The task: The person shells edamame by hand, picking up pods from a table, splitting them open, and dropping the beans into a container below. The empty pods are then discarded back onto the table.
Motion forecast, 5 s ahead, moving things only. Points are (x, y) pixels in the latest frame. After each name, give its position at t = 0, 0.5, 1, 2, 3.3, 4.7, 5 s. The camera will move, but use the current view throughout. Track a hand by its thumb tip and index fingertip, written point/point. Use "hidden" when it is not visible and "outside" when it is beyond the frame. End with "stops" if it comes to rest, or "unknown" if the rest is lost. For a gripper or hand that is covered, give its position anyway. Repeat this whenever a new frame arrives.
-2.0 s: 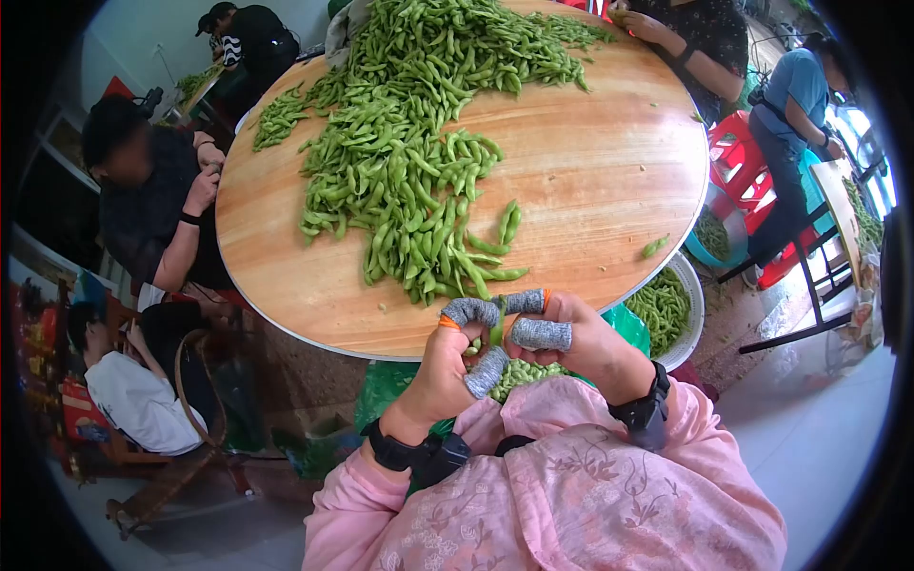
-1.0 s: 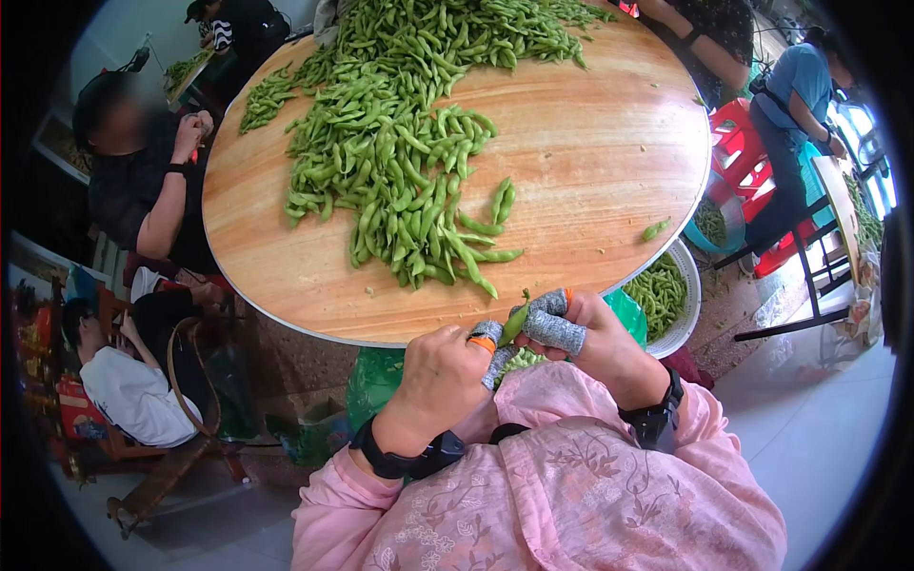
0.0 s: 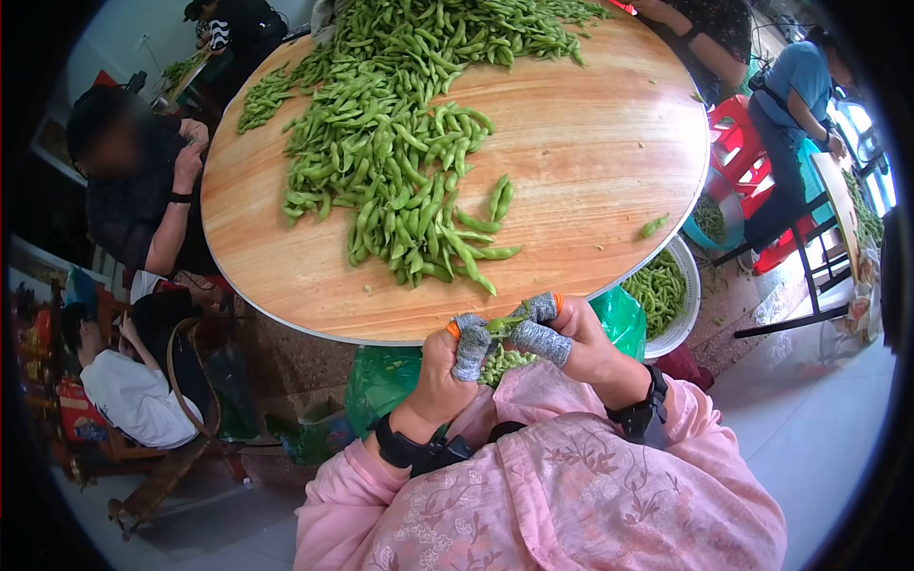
green edamame pod: (503, 325) (506, 342) (572, 342) hidden hidden hidden hidden
green edamame pod: hidden hidden hidden (492, 287) (501, 319) (490, 332) (497, 360)
left hand: (490, 342)/(492, 335) (512, 359)/(516, 348) (502, 352)/(501, 338) (475, 307)/(482, 318) (491, 334)/(492, 325) (500, 347)/(494, 331) (490, 361)/(502, 344)
right hand: (518, 335)/(515, 341) (521, 348)/(523, 354) (588, 344)/(586, 339) (523, 302)/(509, 317) (518, 335)/(515, 334) (509, 348)/(508, 348) (515, 362)/(510, 357)

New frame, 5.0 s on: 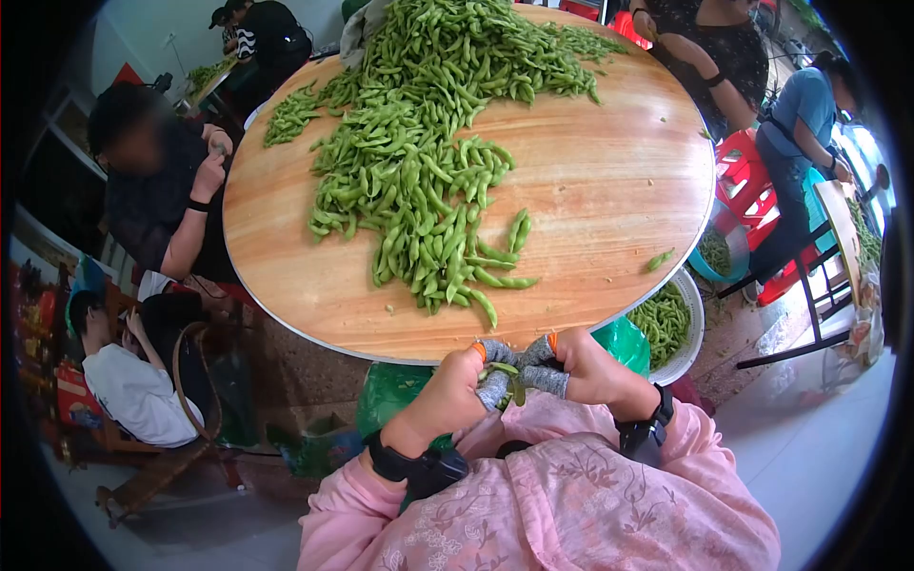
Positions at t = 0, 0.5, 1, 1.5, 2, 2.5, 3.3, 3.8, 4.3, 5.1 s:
green edamame pod: (484, 305) (481, 289) (523, 333) (528, 349) (528, 347) (530, 342) (503, 330) (511, 339) (515, 350) (521, 358)
left hand: (505, 380)/(516, 365) (499, 310)/(469, 315) (513, 356)/(512, 345) (512, 368)/(521, 351) (520, 365)/(509, 339) (516, 349)/(520, 347) (489, 328)/(493, 321) (514, 362)/(515, 345) (510, 366)/(512, 356) (521, 367)/(518, 367)
right hand: (528, 382)/(523, 377) (679, 336)/(683, 329) (533, 337)/(526, 353) (542, 335)/(537, 352) (536, 338)/(534, 349) (536, 346)/(529, 349) (529, 338)/(514, 333) (543, 322)/(534, 325) (540, 336)/(527, 347) (529, 363)/(528, 363)

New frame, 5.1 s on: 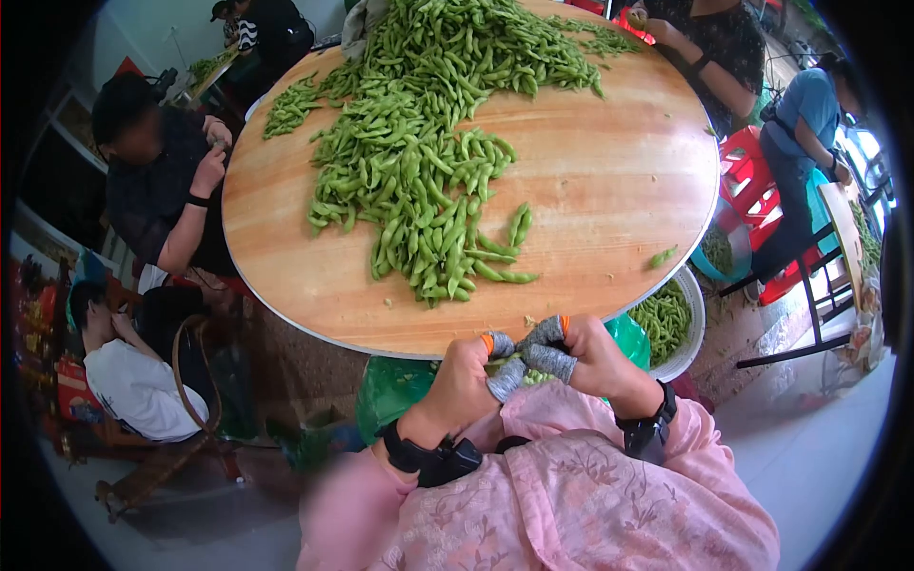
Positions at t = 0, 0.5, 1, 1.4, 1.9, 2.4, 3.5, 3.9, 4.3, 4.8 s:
green edamame pod: (513, 277) (513, 277) (513, 277) (519, 277) (554, 312) (547, 329) (531, 363) hidden hidden hidden
green edamame pod: hidden hidden hidden hidden hidden hidden hidden hidden (534, 280) (542, 321)
left hand: (520, 364)/(517, 364) (508, 373)/(519, 361) (511, 377)/(527, 351) (512, 289)/(508, 270) (539, 326)/(535, 327) (533, 345)/(537, 336) (522, 373)/(536, 361) (497, 303)/(497, 283) (524, 296)/(518, 276) (527, 313)/(529, 319)
right hand: (528, 360)/(527, 360) (539, 366)/(527, 362) (561, 360)/(558, 358) (715, 305)/(717, 299) (576, 316)/(559, 324) (560, 325)/(551, 339) (543, 372)/(536, 365) (692, 328)/(692, 317) (602, 326)/(591, 306) (564, 316)/(549, 335)

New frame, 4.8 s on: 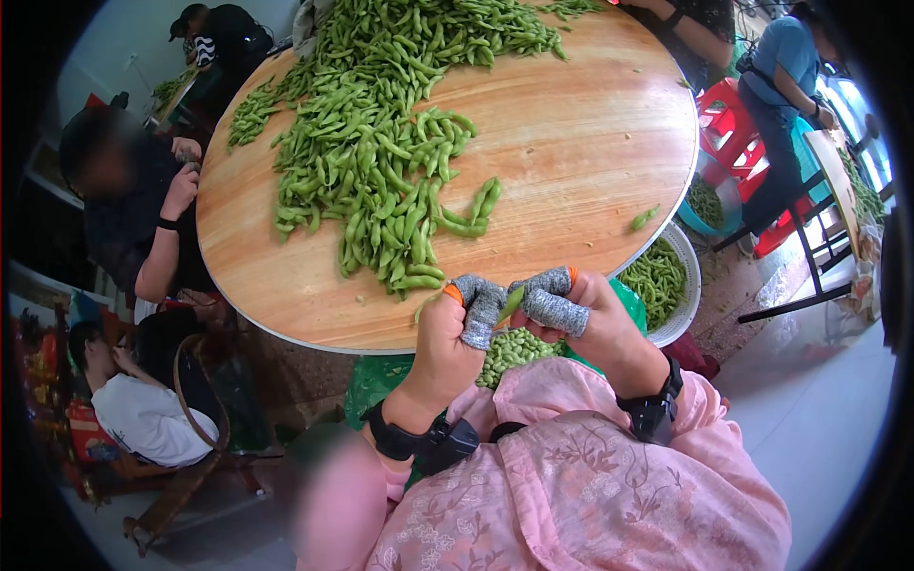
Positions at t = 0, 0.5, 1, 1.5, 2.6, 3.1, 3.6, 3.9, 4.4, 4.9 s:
green edamame pod: (511, 303) (512, 310) (498, 314) (511, 318) (556, 300) hidden hidden hidden hidden hidden
curved green edamame pod: (426, 307) (426, 307) (426, 307) (426, 307) (426, 307) (418, 289) (490, 322) (498, 311) (508, 317) (495, 327)
left hand: (494, 296)/(498, 301) (503, 330)/(489, 310) (465, 301)/(496, 321) (503, 345)/(498, 334) (488, 363)/(496, 340) (442, 291)/(439, 277) (476, 330)/(482, 319) (484, 337)/(484, 327) (483, 352)/(488, 327) (479, 341)/(484, 333)
right hand: (532, 296)/(520, 318) (530, 296)/(524, 308) (527, 319)/(518, 315) (532, 307)/(525, 311) (578, 304)/(567, 293) (568, 314)/(559, 291) (537, 322)/(514, 306) (540, 294)/(528, 290) (521, 316)/(515, 334) (509, 336)/(507, 334)

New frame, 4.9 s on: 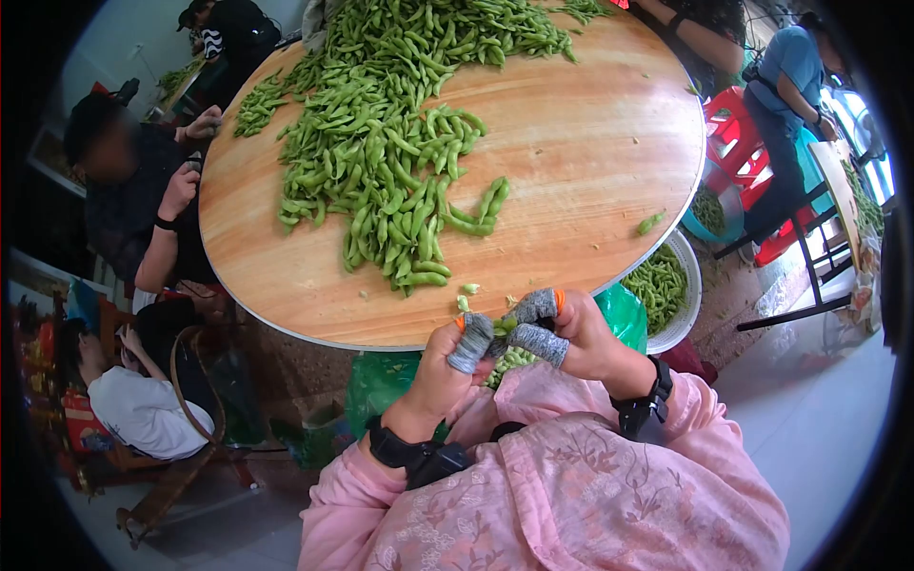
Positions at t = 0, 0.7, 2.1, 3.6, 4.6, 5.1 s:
curved green edamame pod: (503, 327) (572, 328) hidden hidden hidden hidden
green edamame pod: hidden hidden (413, 218) (522, 328) stops
left hand: (486, 340)/(491, 333) (495, 363)/(508, 345) (436, 233)/(430, 204) (514, 358)/(508, 337) (511, 338)/(511, 335) (508, 340)/(515, 330)
right hand: (516, 336)/(514, 334) (591, 329)/(585, 320) (694, 271)/(698, 264) (541, 317)/(535, 332) (535, 338)/(533, 338) (536, 321)/(534, 329)

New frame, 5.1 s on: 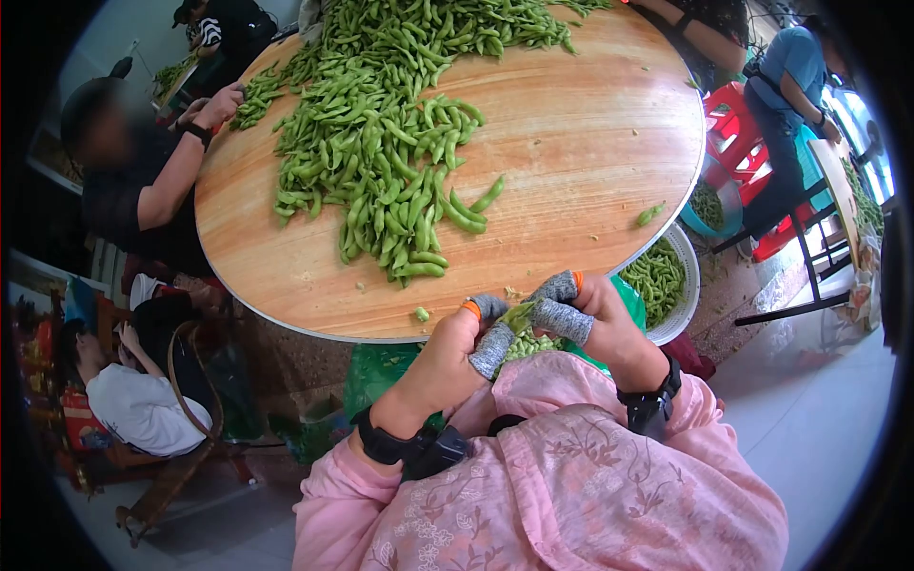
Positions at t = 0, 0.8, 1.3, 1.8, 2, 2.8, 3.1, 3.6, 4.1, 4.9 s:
green edamame pod: (488, 196) (496, 190) (497, 224) (523, 287) (521, 297) (514, 301) (508, 308) (507, 309) (503, 308) (510, 302)
left hand: (507, 332)/(513, 322) (497, 204)/(476, 190) (493, 242)/(492, 245) (505, 308)/(514, 285) (505, 323)/(510, 294) (495, 325)/(494, 301) (501, 329)/(501, 322) (510, 320)/(504, 313) (495, 324)/(506, 313) (512, 341)/(507, 326)
right hand: (535, 312)/(533, 320) (710, 261)/(715, 256) (680, 237)/(678, 226) (582, 272)/(562, 277) (556, 283)/(540, 305) (532, 301)/(521, 312) (527, 308)/(514, 310) (524, 313)/(519, 318) stops

